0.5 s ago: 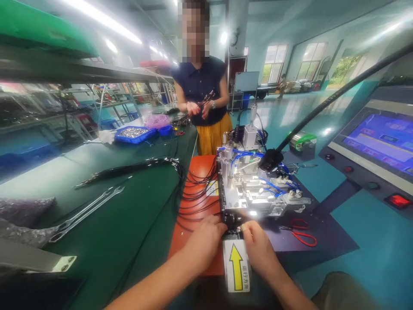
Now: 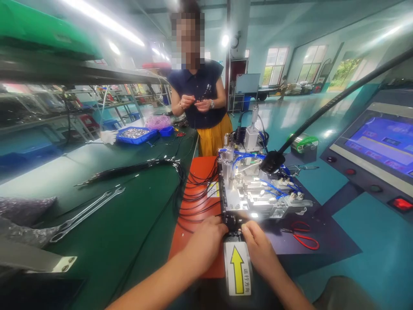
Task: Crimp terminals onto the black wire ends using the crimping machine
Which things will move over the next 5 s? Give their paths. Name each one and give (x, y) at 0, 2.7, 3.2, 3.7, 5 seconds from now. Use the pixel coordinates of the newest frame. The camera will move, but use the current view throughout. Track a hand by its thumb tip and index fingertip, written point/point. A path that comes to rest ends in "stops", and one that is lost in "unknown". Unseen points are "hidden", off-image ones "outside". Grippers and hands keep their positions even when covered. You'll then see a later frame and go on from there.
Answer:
black wire: (186, 230) (202, 220) stops
black wire: hidden (210, 235) (198, 233) (191, 231) (192, 233)
left hand: (224, 231)/(230, 238) (203, 228)/(211, 225) (250, 261)/(253, 242) (239, 244)/(242, 243) (236, 241)/(238, 243)

